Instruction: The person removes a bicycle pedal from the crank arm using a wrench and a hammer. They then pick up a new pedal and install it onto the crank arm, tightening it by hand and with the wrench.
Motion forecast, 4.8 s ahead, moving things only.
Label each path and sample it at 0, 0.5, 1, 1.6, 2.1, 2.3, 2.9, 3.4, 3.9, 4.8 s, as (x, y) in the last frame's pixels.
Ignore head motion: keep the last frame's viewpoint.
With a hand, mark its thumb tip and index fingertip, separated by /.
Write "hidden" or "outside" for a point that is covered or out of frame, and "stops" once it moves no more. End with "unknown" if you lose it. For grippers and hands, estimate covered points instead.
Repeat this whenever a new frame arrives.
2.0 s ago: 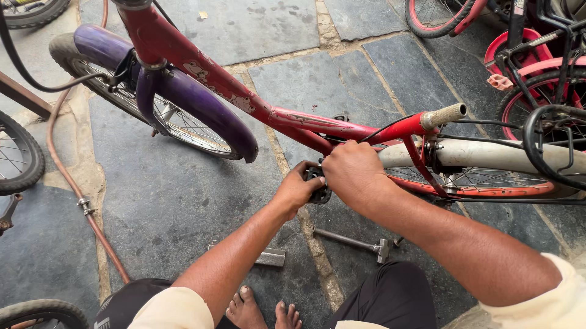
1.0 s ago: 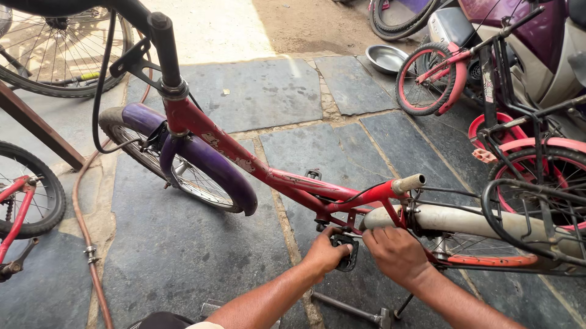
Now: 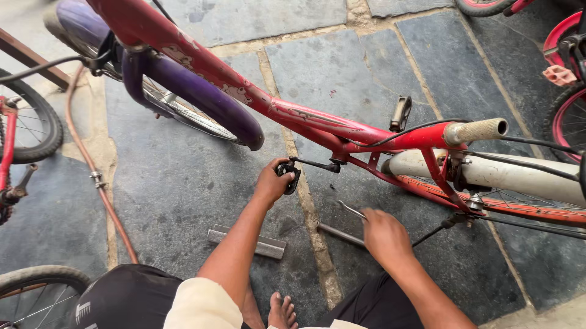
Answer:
black metal cage pedal: (288, 176) (285, 177) (289, 177) (291, 174) (296, 178) (299, 179) (300, 182) (287, 187) (317, 218) (392, 328)
small steel wrench: (353, 211) (304, 168) (306, 176) (314, 183) (309, 166) (305, 165) (319, 178) (292, 218) (352, 255) (422, 324)
black crank arm: (314, 164) (308, 161) (314, 161) (315, 156) (308, 158) (303, 158) (318, 164) (337, 160) stops
left hand: (292, 177)/(288, 162) (290, 176)/(286, 158) (293, 175)/(287, 153) (296, 172)/(290, 158) (301, 176)/(296, 162) (303, 179)/(297, 164) (303, 175)/(295, 156) (292, 180)/(284, 168) (322, 214)/(320, 195) (399, 327)/(403, 291)
right hand: (366, 223)/(364, 213) (316, 176)/(315, 170) (303, 174)/(306, 175) (321, 191)/(316, 180) (321, 172)/(326, 170) (324, 168)/(323, 168) (325, 181)/(327, 178) (294, 220)/(293, 217) (354, 266)/(351, 265) (407, 321)/(397, 316)

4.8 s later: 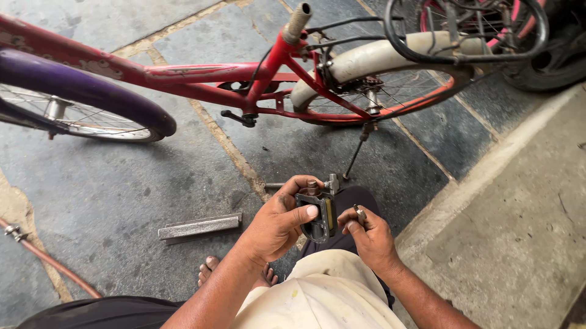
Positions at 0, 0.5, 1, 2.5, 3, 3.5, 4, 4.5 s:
black metal cage pedal: (316, 216) (350, 219) (453, 225) (471, 262) stops
small steel wrench: (361, 216) (375, 229) (467, 223) hidden hidden hidden hidden outside
left hand: (315, 209)/(318, 184) (350, 220)/(351, 199) (307, 196)/(309, 187) (242, 220)/(243, 218) (247, 246)/(248, 242) (270, 279)/(265, 263) (263, 273)/(258, 257) (272, 154)/(272, 151)
right hand: (348, 219)/(340, 220) (346, 234)/(359, 215) (454, 230)/(465, 232) (335, 243)/(331, 229) (329, 231)/(325, 219) (321, 228)/(316, 217) (357, 220)/(352, 211) outside/(516, 323)

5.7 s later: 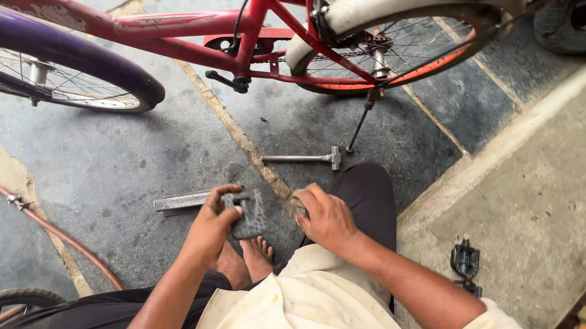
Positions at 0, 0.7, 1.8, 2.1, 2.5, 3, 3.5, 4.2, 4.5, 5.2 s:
grey textured plastic pedal: (244, 214) (227, 139) (237, 137) (241, 141) stops
small steel wrench: (298, 207) (298, 191) (260, 106) (244, 104) (231, 88) (229, 77) (259, 110) (255, 104) (215, 90) (260, 110)
left hand: (240, 211)/(240, 190) (226, 120)/(200, 87) (226, 114)/(219, 87) (229, 115)/(222, 90) (228, 114)/(221, 89) (233, 117)/(226, 96) (231, 114)/(225, 90) (233, 114)/(227, 90) (235, 116)/(230, 99) (233, 118)/(227, 94)
right hand: (296, 214)/(296, 196) (301, 199)/(295, 187) (267, 111)/(258, 100) (251, 107)/(239, 98) (235, 93)/(225, 74) (232, 79)/(231, 74) (276, 101)/(271, 104) (270, 96)/(265, 97) (207, 95)/(216, 91) (272, 103)/(267, 104)

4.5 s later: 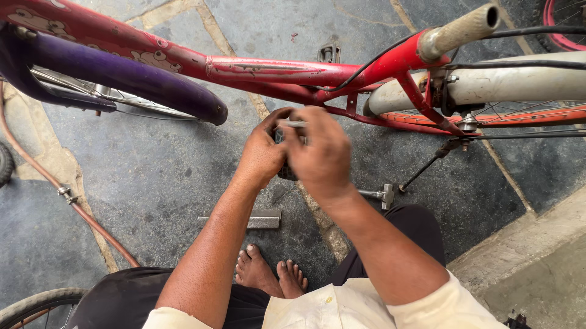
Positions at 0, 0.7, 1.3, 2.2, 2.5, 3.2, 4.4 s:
grey textured plastic pedal: (286, 157) (291, 156) (296, 156) (301, 156) stops
small steel wrench: (295, 123) (323, 131) (332, 129) (323, 133) (335, 128) (350, 130) (327, 133)
right hand: (285, 128)/(295, 124) (338, 126)/(332, 126) (332, 125)/(337, 126) (329, 128)/(319, 132) (332, 123)/(328, 130) (370, 127)/(359, 131) (320, 126)/(322, 127)

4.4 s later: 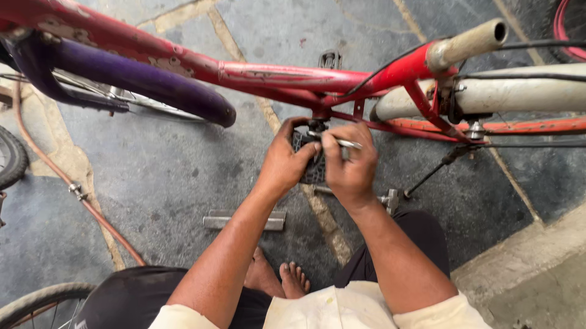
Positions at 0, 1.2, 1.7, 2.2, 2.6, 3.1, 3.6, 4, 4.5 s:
grey textured plastic pedal: (310, 159) (357, 150) (374, 153) (367, 160) (362, 154) (343, 156) (307, 154) (268, 153) (306, 162)
small steel wrench: (337, 141) (376, 143) (356, 142) (344, 142) (339, 141) (320, 144) (318, 143) (316, 140) (308, 133)
black crank arm: (317, 125) (340, 132) (315, 127) (338, 133) (339, 130) (329, 137) (317, 128) (290, 126) (308, 129)
left hand: (315, 148)/(305, 125) (375, 144)/(346, 146) (369, 146)/(349, 144) (354, 139)/(348, 144) (351, 138)/(343, 137) (338, 144)/(333, 149) (315, 149)/(302, 148) (272, 146)/(263, 140) (312, 153)/(307, 144)
right hand: (331, 134)/(332, 135) (395, 124)/(381, 138) (311, 135)/(316, 135) (301, 160)/(301, 154) (303, 157)/(306, 157) (285, 154)/(288, 156) (304, 138)/(301, 136) (370, 128)/(353, 139) (333, 78)/(299, 102)

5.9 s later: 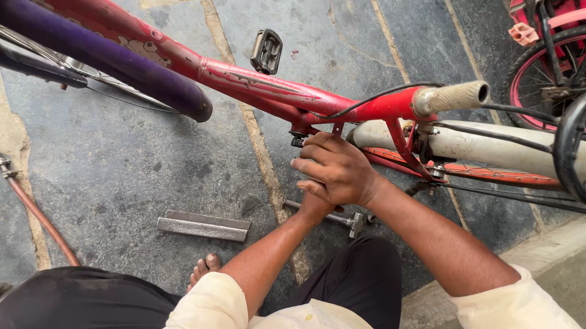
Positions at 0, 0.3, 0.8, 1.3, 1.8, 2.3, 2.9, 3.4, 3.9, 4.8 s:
grey textured plastic pedal: (337, 207) (342, 208) (332, 168) (308, 168) (258, 162) (316, 179) (335, 185) hidden hidden (338, 164)
small steel wrench: hidden hidden hidden hidden (290, 134) (316, 147) hidden hidden hidden (330, 154)
black crank arm: (299, 143) (337, 157) (322, 152) (307, 150) (277, 133) (303, 142) (301, 137) (322, 144) (338, 150) (326, 146)
left hand: (345, 195)/(340, 170) (342, 186)/(344, 179) (334, 173)/(335, 176) (308, 168)/(296, 159) (260, 154)/(258, 150) (323, 174)/(318, 168) (344, 171)/(339, 167) (345, 173)/(339, 165) (345, 173)/(346, 171) (343, 174)/(341, 174)
right hand: (300, 187)/(297, 163) (268, 182)/(269, 162) (268, 170)/(279, 167) (242, 145)/(261, 152) (345, 103)/(301, 131) (346, 109)/(314, 138) (311, 155)/(312, 144) (290, 168)/(276, 145) (281, 165)/(296, 153) (260, 165)/(285, 157)

